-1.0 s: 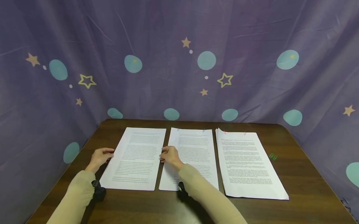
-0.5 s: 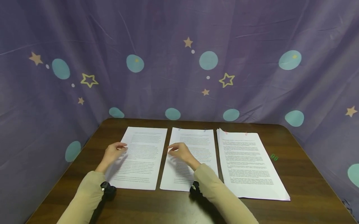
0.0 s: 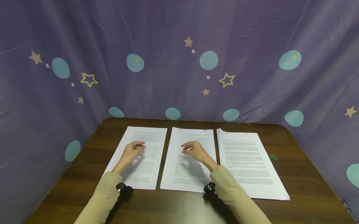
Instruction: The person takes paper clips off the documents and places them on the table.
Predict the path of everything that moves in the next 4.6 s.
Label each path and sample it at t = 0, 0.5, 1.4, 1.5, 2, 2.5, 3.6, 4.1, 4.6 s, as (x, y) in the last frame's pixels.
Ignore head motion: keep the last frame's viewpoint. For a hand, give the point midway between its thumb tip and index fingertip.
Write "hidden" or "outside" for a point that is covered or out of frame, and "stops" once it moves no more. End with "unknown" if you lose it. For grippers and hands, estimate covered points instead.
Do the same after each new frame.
blue paper clip: (205, 131) (205, 131) (205, 131) (205, 131) (205, 131) (204, 129) (208, 112) stops
blue paper clip: (179, 129) (179, 129) (179, 129) (179, 129) (179, 129) (178, 125) (175, 112) (172, 111) (171, 112)
left hand: (140, 145) (154, 145) (164, 149) (165, 148) (164, 151) (163, 154) (162, 151) (161, 151) (159, 150)
right hand: (178, 149) (195, 147) (209, 151) (209, 151) (211, 153) (211, 154) (216, 145) (216, 146) (218, 135)

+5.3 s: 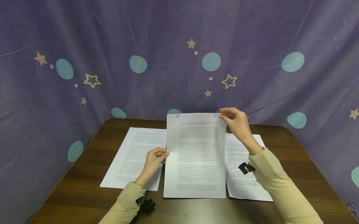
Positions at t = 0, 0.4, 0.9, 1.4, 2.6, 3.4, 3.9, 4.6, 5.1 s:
blue paper clip: (217, 114) (217, 115) (219, 116) (221, 117) (235, 122) (261, 143) (273, 153) (280, 162) (281, 163)
right hand: (216, 113) (216, 112) (216, 114) (219, 114) (234, 117) (260, 139) (271, 150) (280, 160) (280, 162)

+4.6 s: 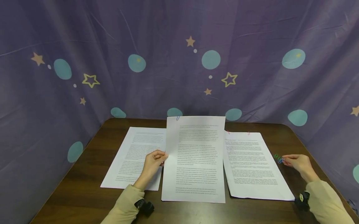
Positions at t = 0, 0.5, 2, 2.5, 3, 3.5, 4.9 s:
stack of printed white pages: (195, 157) (195, 158) (195, 158) (196, 159) (197, 160) (198, 162) (199, 164)
blue paper clip: (178, 118) (178, 118) (179, 119) (180, 119) (183, 120) (184, 121) (189, 122)
right hand: (280, 159) (281, 161) (231, 130) (205, 125) (187, 120) (182, 120) (187, 119)

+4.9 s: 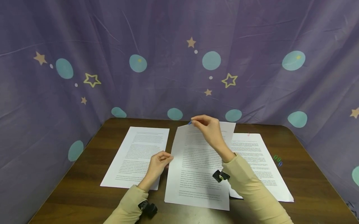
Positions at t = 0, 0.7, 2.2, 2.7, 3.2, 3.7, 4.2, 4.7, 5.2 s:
stack of printed white pages: (200, 164) (199, 162) (195, 160) stops
blue paper clip: (190, 123) (205, 122) (256, 141) (269, 153) (280, 162) (283, 165) stops
right hand: (188, 120) (203, 118) (255, 137) (268, 149) (279, 159) (283, 164) (282, 164) (266, 153) (251, 150)

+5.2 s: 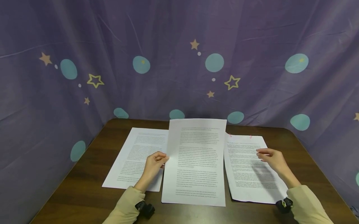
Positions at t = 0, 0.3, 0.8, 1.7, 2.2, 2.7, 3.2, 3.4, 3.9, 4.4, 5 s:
left hand: (164, 157) (164, 157) (164, 157) (165, 156) (166, 156) (166, 156) (166, 156) (166, 156) (165, 155) (170, 151) (190, 153)
right hand: (253, 152) (243, 151) (230, 153) (220, 155) (218, 156) (216, 157) (215, 157) (215, 157) (215, 157) (221, 156) (238, 158)

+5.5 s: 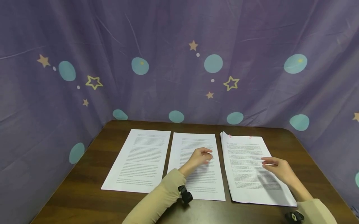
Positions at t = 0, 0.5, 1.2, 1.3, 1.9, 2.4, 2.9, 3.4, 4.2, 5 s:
printed document with pink clips: (252, 167) (252, 167) (252, 167) (252, 167) (252, 167) (252, 165) (247, 163) (236, 161) (218, 158) (206, 159)
left hand: (208, 154) (219, 152) (220, 151) (220, 151) (224, 157) (223, 161) (217, 159) (207, 157) (188, 154) (176, 156)
right hand: (258, 162) (269, 169) (274, 175) (274, 176) (275, 176) (273, 174) (269, 168) (258, 166) (240, 163) (230, 154)

